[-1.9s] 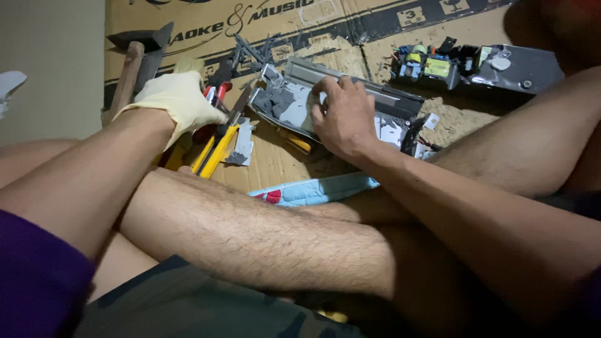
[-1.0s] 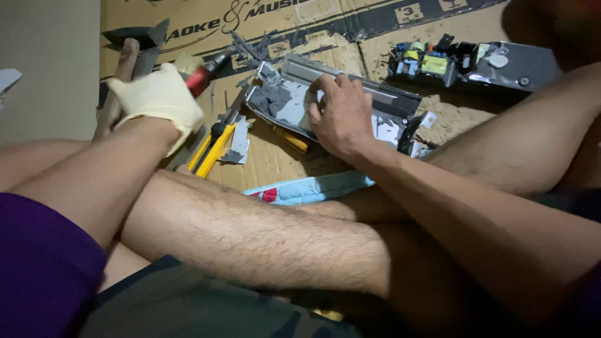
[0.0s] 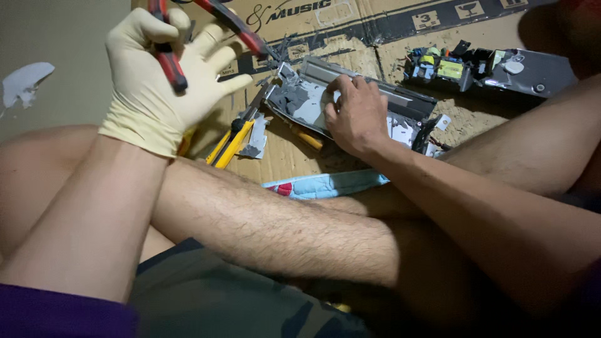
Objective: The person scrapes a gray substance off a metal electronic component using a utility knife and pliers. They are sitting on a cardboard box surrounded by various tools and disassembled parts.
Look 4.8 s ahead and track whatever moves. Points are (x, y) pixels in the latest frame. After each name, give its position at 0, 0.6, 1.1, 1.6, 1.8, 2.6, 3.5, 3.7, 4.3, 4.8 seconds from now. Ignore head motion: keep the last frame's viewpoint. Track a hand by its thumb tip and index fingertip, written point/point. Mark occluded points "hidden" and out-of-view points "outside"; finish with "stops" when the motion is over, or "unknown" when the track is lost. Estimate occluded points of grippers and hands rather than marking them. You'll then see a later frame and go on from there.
red and black pliers: (193, 23) (237, 80) (239, 105) (235, 100) (231, 94) (240, 108) (244, 125) (246, 126) (247, 118) (245, 119)
gray-coated metal casing: (349, 105) (349, 105) (349, 105) (349, 105) (349, 105) (350, 104) (349, 90) (345, 94) (348, 90) (350, 90)
left hand: (171, 40)/(169, 38) (244, 113)/(246, 116) (223, 139)/(220, 123) (205, 132)/(212, 121) (199, 120)/(204, 112) (225, 146)/(212, 159) (225, 156)/(221, 167) (231, 164)/(226, 176) (245, 156)/(237, 163) (243, 147)/(237, 152)
right hand: (328, 104)/(328, 96) (331, 103)/(330, 94) (330, 104)/(331, 93) (329, 104)/(331, 94) (330, 104)/(331, 94) (325, 105)/(333, 92) (331, 126)/(334, 126) (319, 116)/(327, 120) (331, 105)/(322, 90) (330, 108)/(322, 90)

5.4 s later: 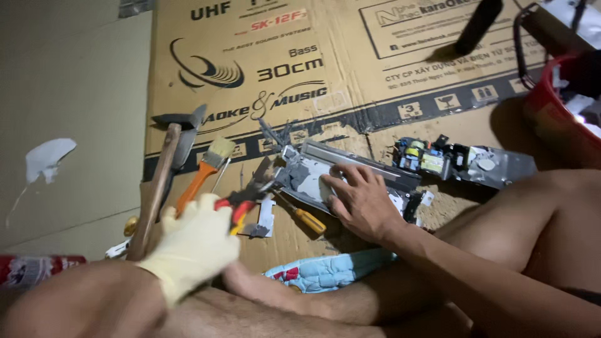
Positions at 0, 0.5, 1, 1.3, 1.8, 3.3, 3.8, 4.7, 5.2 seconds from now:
red and black pliers: (237, 207) (238, 192) (225, 200) (222, 209) (239, 215) (235, 194) (233, 190) (241, 227) (221, 222)
gray-coated metal casing: (346, 182) (347, 188) (340, 199) (339, 199) (341, 196) stops
left hand: (229, 241)/(226, 226) (213, 220)/(222, 200) (201, 225)/(206, 210) (199, 231)/(206, 220) (227, 242)/(218, 232) (216, 213)/(217, 199) (213, 206)/(214, 189) (215, 248)/(222, 246) (211, 256)/(221, 248)
right hand: (331, 198)/(322, 178) (334, 210)/(324, 196) (328, 220)/(315, 203) (328, 218)/(316, 202) (327, 217)/(322, 206) (329, 216)/(325, 204) (326, 216)/(325, 205) (329, 214)/(325, 203) (331, 214)/(322, 200)

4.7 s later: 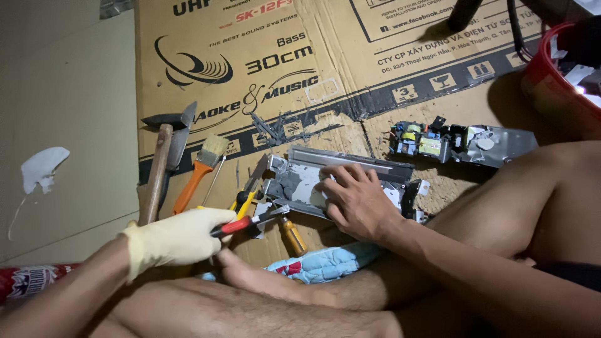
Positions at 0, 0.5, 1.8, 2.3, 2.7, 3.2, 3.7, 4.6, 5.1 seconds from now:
red and black pliers: (239, 224) (220, 220) (227, 189) (229, 182) (230, 177) (240, 178) (222, 182) (215, 177) (211, 190)
left hand: (214, 247)/(222, 244) (212, 255)/(221, 246) (215, 202)/(210, 196) (217, 198)/(219, 180) (228, 193)/(221, 176) (219, 189)/(221, 180) (181, 198)/(205, 185) (185, 168)/(197, 173) (178, 205)/(191, 206)

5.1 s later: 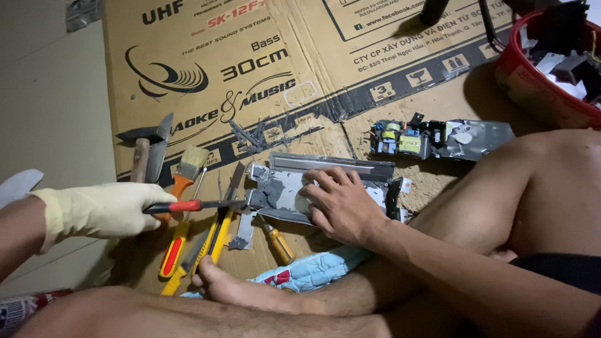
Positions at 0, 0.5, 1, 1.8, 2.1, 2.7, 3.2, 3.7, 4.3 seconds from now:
red and black pliers: (191, 206) (204, 187) (219, 181) (208, 210) (203, 216) (184, 220) (182, 213) (171, 222) (171, 222)
yellow utility knife: (217, 230) (217, 230) (217, 230) (217, 230) (217, 230) (217, 230) (217, 230) (206, 224) (176, 255)
left hand: (157, 225)/(171, 224) (167, 204)/(192, 189) (172, 176)/(176, 187) (178, 211)/(188, 215) (181, 221)/(185, 216) (172, 230)/(176, 223) (184, 215)/(178, 211) (215, 220)/(192, 212) (241, 259)/(228, 241)
right hand: (313, 210)/(303, 195) (313, 212)/(303, 196) (313, 211)/(304, 196) (315, 213)/(307, 200) (316, 214)/(309, 201) (310, 214)/(305, 202) (306, 214)/(306, 200) (300, 223)/(307, 193) (301, 223)/(308, 192)

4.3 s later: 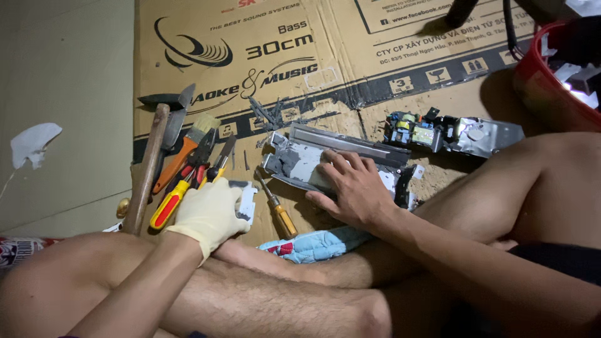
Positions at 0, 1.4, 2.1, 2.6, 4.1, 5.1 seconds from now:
small amber-handled screwdriver: (278, 208) (281, 212) (270, 197) (257, 175) (258, 170) (268, 165)
small gray metal scrap: (245, 202) (435, 104) stops
left hand: (247, 225)/(236, 208) (282, 179)/(269, 178) (282, 205)/(268, 213) (257, 178)/(257, 183) (253, 172)/(261, 169) (277, 181)/(271, 164)
right hand: (309, 196)/(318, 170) (333, 164)/(329, 158) (315, 184)/(313, 167) (288, 191)/(299, 164) (306, 202)/(299, 160) (287, 185)/(293, 173)

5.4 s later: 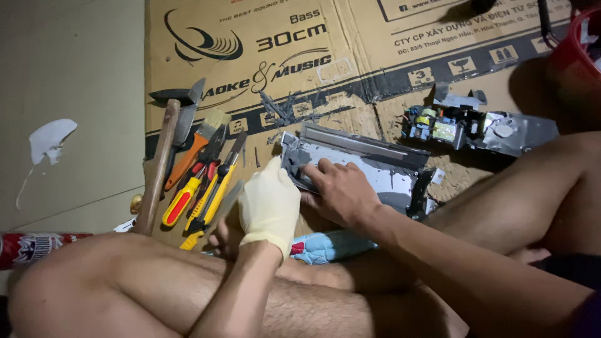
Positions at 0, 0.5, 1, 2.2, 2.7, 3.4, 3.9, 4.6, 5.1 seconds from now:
small amber-handled screwdriver: (280, 163) (280, 149) (272, 155) hidden hidden hidden hidden hidden hidden
left hand: (281, 172)/(281, 159) (287, 170)/(286, 149) (272, 170)/(279, 156) (269, 171)/(277, 153) (264, 155)/(275, 139) (265, 169)/(274, 152) (270, 157)/(279, 141) (267, 169)/(276, 152) (262, 166)/(271, 149)
right hand: (302, 195)/(309, 177) (315, 190)/(304, 180) (319, 193)/(307, 184) (315, 198)/(307, 182) (313, 197)/(306, 181) (314, 196)/(306, 180) (314, 195)/(305, 179) (316, 195)/(307, 179) (318, 192)/(307, 178)

